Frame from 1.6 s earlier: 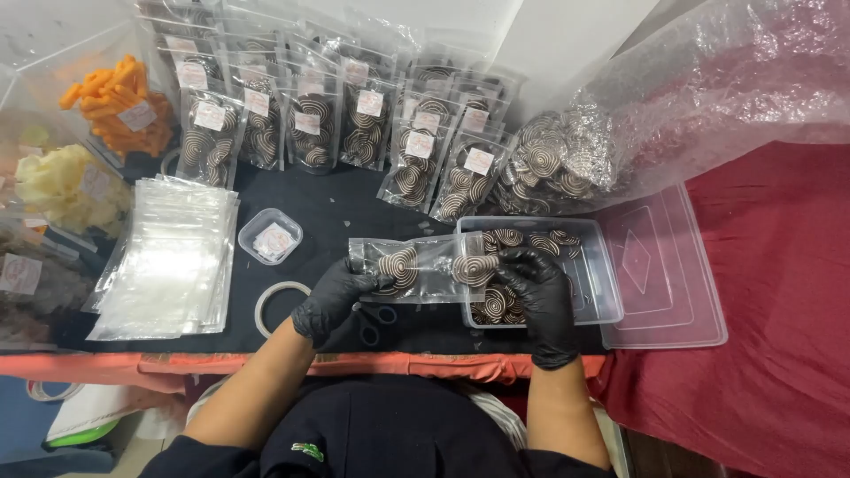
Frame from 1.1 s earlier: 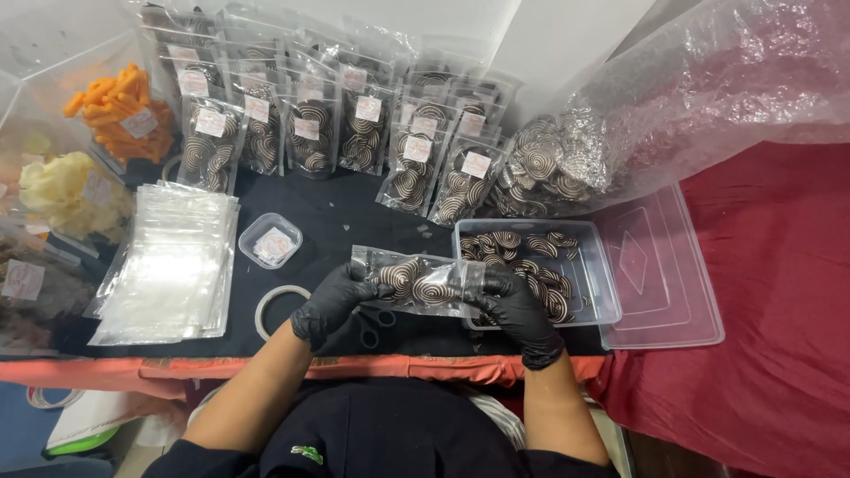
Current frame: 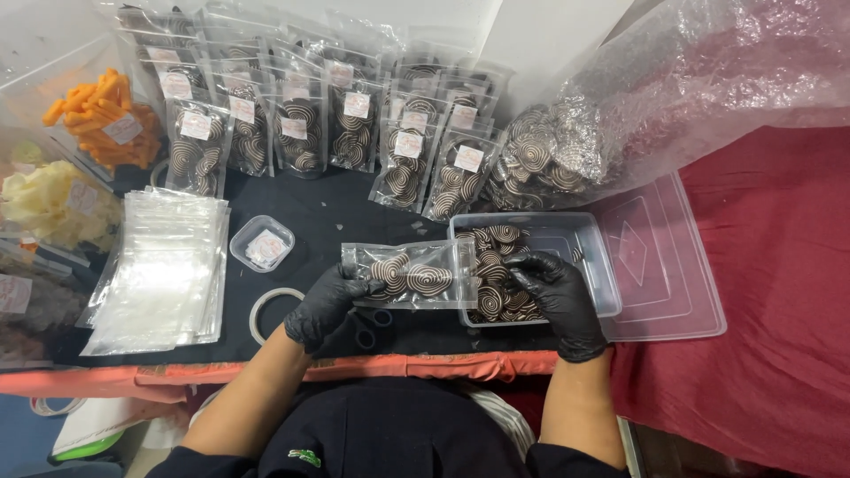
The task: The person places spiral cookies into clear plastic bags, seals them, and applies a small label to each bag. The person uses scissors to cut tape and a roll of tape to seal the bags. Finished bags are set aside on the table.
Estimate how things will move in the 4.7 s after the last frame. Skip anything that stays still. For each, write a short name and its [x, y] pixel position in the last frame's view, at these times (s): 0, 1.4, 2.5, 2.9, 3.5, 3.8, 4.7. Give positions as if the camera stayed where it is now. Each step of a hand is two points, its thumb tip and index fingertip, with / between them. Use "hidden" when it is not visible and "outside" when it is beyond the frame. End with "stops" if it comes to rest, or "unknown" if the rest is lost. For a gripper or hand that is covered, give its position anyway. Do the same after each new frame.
clear zip bag of spiral cookies: [409, 275] [404, 313] [394, 306] [398, 303] [396, 318] [392, 325] [389, 335]
spiral cookie: hidden hidden hidden [534, 246] [445, 272] [427, 305] [402, 311]
left hand: [392, 284]/[391, 272] [416, 334]/[419, 307] [408, 317]/[412, 299] [412, 315]/[411, 301] [419, 331]/[419, 316] [419, 337]/[414, 324] [408, 321]/[408, 319]
right hand: [512, 271]/[514, 256] [441, 296]/[438, 276] [526, 246]/[527, 234] [536, 251]/[537, 242] [456, 266]/[457, 245] [440, 288]/[435, 285] [407, 301]/[410, 284]

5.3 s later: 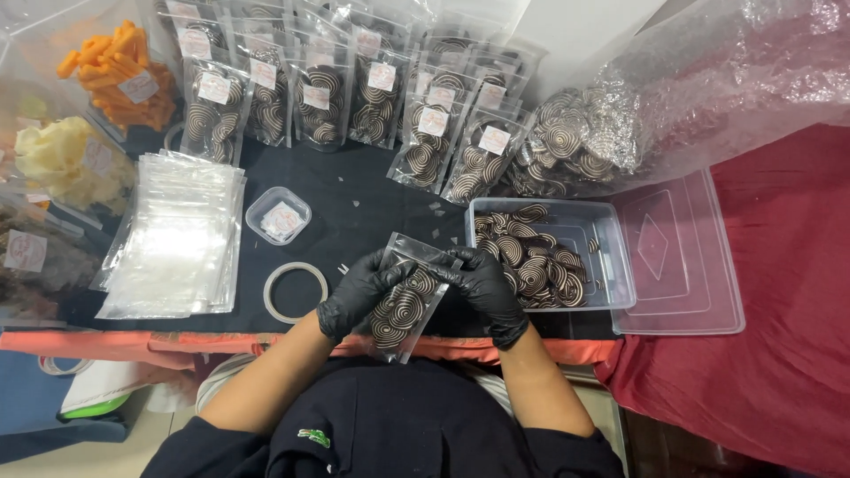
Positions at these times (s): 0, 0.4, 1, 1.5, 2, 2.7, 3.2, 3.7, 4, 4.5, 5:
clear zip bag of spiral cookies: [409, 299] [407, 294] [401, 299] [397, 280] [393, 267] [350, 258] stops
small white label: hidden hidden hidden hidden hidden [278, 226] [341, 231] hidden hidden hidden hidden
left hand: [419, 271]/[417, 263] [416, 252]/[411, 248] [411, 257]/[410, 250] [380, 214]/[387, 223] [422, 330]/[424, 294] [417, 334]/[415, 292] [357, 308]/[357, 295] [312, 325]/[308, 305] [311, 328]/[309, 312] [308, 321]/[305, 306] [306, 321]/[310, 301]
right hand: [446, 253]/[440, 257] [442, 259]/[441, 253] [429, 249]/[430, 245] [434, 225]/[434, 224] [440, 216]/[446, 211] [291, 226]/[273, 207] [339, 233]/[331, 212] [333, 262]/[328, 253] [325, 270]/[318, 267] [321, 273]/[315, 263] [328, 278]/[326, 270]

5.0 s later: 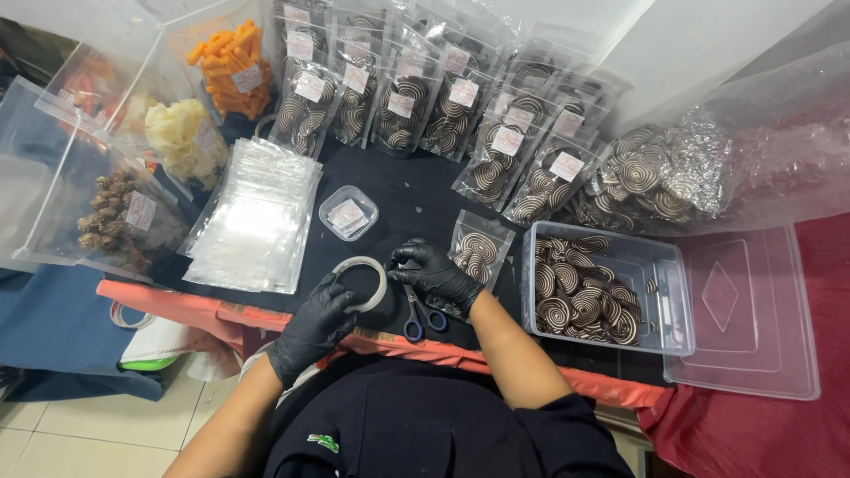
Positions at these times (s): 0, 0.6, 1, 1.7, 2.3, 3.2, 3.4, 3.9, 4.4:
blue-handled scissors: [417, 309] [417, 309] [417, 309] [417, 309] [417, 309] [406, 293] [404, 283] [407, 272] [414, 271]
left hand: [363, 313]/[369, 295] [362, 300]/[359, 279] [393, 263]/[390, 251] [408, 258]/[394, 250] [378, 255]/[370, 243] [386, 261]/[379, 254] [390, 263]/[384, 253] [382, 272]/[379, 257] [364, 305]/[371, 288]
right hand: [388, 276]/[388, 268] [422, 256]/[422, 251] [434, 260]/[435, 261] [432, 251]/[437, 244] [390, 292]/[402, 255] [417, 311]/[401, 315] [416, 276]/[392, 291] [406, 285]/[400, 302] [415, 295]/[411, 308]

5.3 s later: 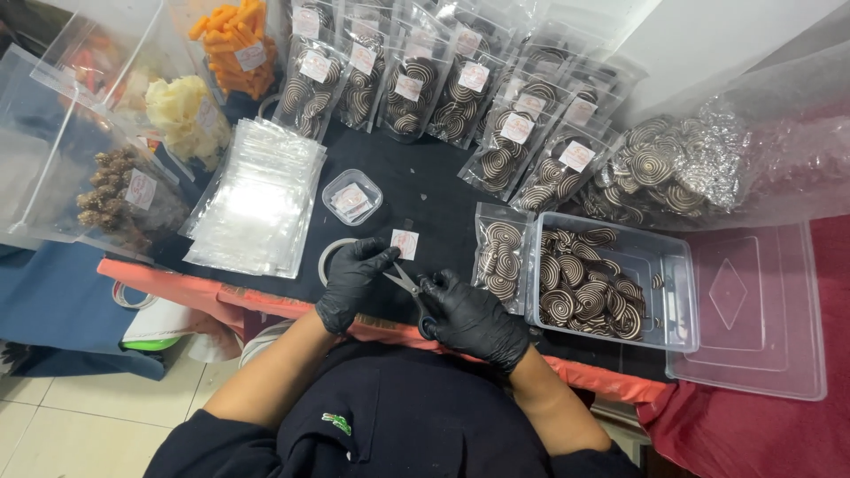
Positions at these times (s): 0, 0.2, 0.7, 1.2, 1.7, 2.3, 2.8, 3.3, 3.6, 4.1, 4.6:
clear zip bag of spiral cookies: [501, 259] [501, 259] [501, 259] [500, 259] [473, 265] [472, 276] [463, 278] [466, 282] [461, 285] [458, 288] [457, 280]
small white label: [404, 244] [387, 221] [440, 254] [534, 258] [478, 254] [472, 260] [463, 262] [464, 267] stops
left hand: [399, 249]/[396, 250] [388, 229]/[384, 227] [439, 259]/[432, 250] [490, 239]/[479, 237] [442, 240]/[448, 239] [457, 254]/[468, 243] [454, 251]/[456, 256] [457, 255]/[461, 255] [451, 247]/[458, 250] [449, 268]/[450, 264] [459, 263]/[468, 248]
right hand: [423, 326]/[419, 283] [418, 340]/[411, 297] [458, 254]/[459, 240] [547, 267]/[554, 267] [490, 260]/[493, 255] [476, 258]/[482, 257] [478, 270]/[496, 266] [481, 260]/[497, 248] [485, 272]/[496, 266] [478, 275]/[491, 263] [499, 246]/[502, 225]

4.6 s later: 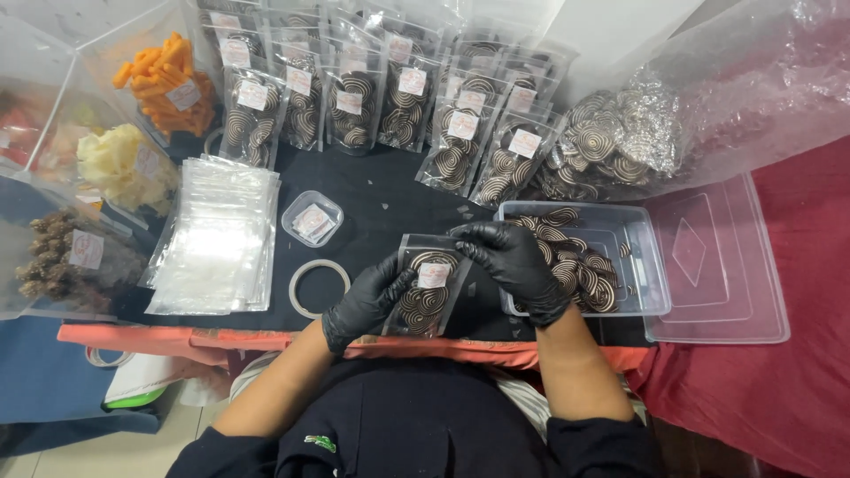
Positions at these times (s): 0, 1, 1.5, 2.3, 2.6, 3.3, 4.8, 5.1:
clear zip bag of spiral cookies: [428, 285] [411, 114] stops
clear plastic zip bag: hidden hidden hidden [225, 233] [222, 236] [407, 260] [397, 254] [399, 255]
small white label: [433, 275] [415, 95] stops
left hand: [422, 269]/[430, 254] [284, 278]/[277, 249] [323, 287]/[323, 271] [248, 255]/[201, 230] [240, 251]/[223, 234] [424, 298]/[431, 261] [433, 296]/[430, 293] [440, 304]/[430, 304]
right hand: [456, 248]/[456, 226] [459, 82]/[437, 41] [377, 221]/[371, 208] [410, 281]/[401, 255] [421, 281]/[413, 263] [449, 255]/[442, 245] [436, 307]/[434, 276] [440, 312]/[437, 283]

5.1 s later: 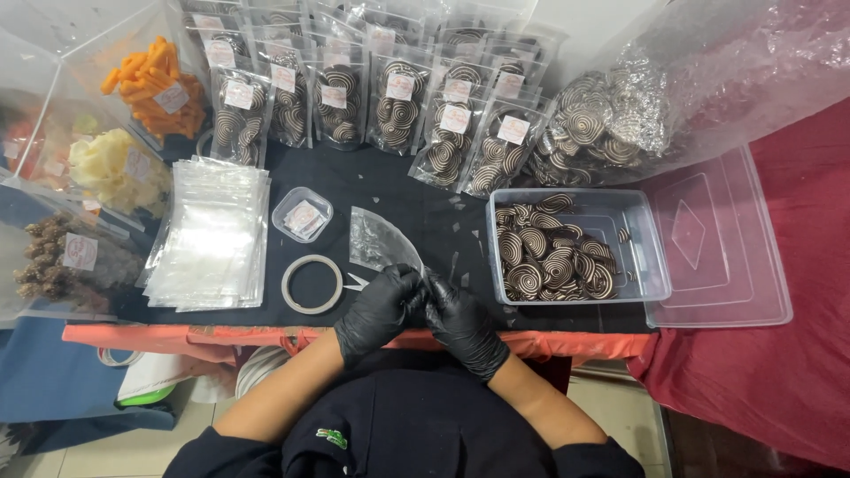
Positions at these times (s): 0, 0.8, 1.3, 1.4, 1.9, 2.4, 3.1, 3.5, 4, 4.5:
clear plastic zip bag: [386, 247] [396, 250] [424, 257] [427, 261] [419, 250] [425, 262] [427, 257] [423, 266] stops
spiral cookie: hidden hidden hidden hidden hidden [556, 242] [540, 243] [446, 265] hidden hidden
left hand: [429, 294]/[420, 295] [421, 281]/[417, 229] [395, 273]/[393, 216] [405, 260]/[413, 220] [419, 273]/[414, 221] [427, 289]/[424, 235] [432, 283]/[430, 229] [437, 288]/[438, 240] [434, 288]/[430, 229] [438, 294]/[435, 233]
right hand: [430, 302]/[425, 274] [446, 281]/[453, 261] [455, 286]/[456, 255] [446, 287]/[449, 251] [581, 236]/[579, 230] [557, 258]/[552, 239] [568, 241]/[572, 237] [466, 270]/[475, 261] [572, 237]/[574, 231] [556, 258]/[556, 246]

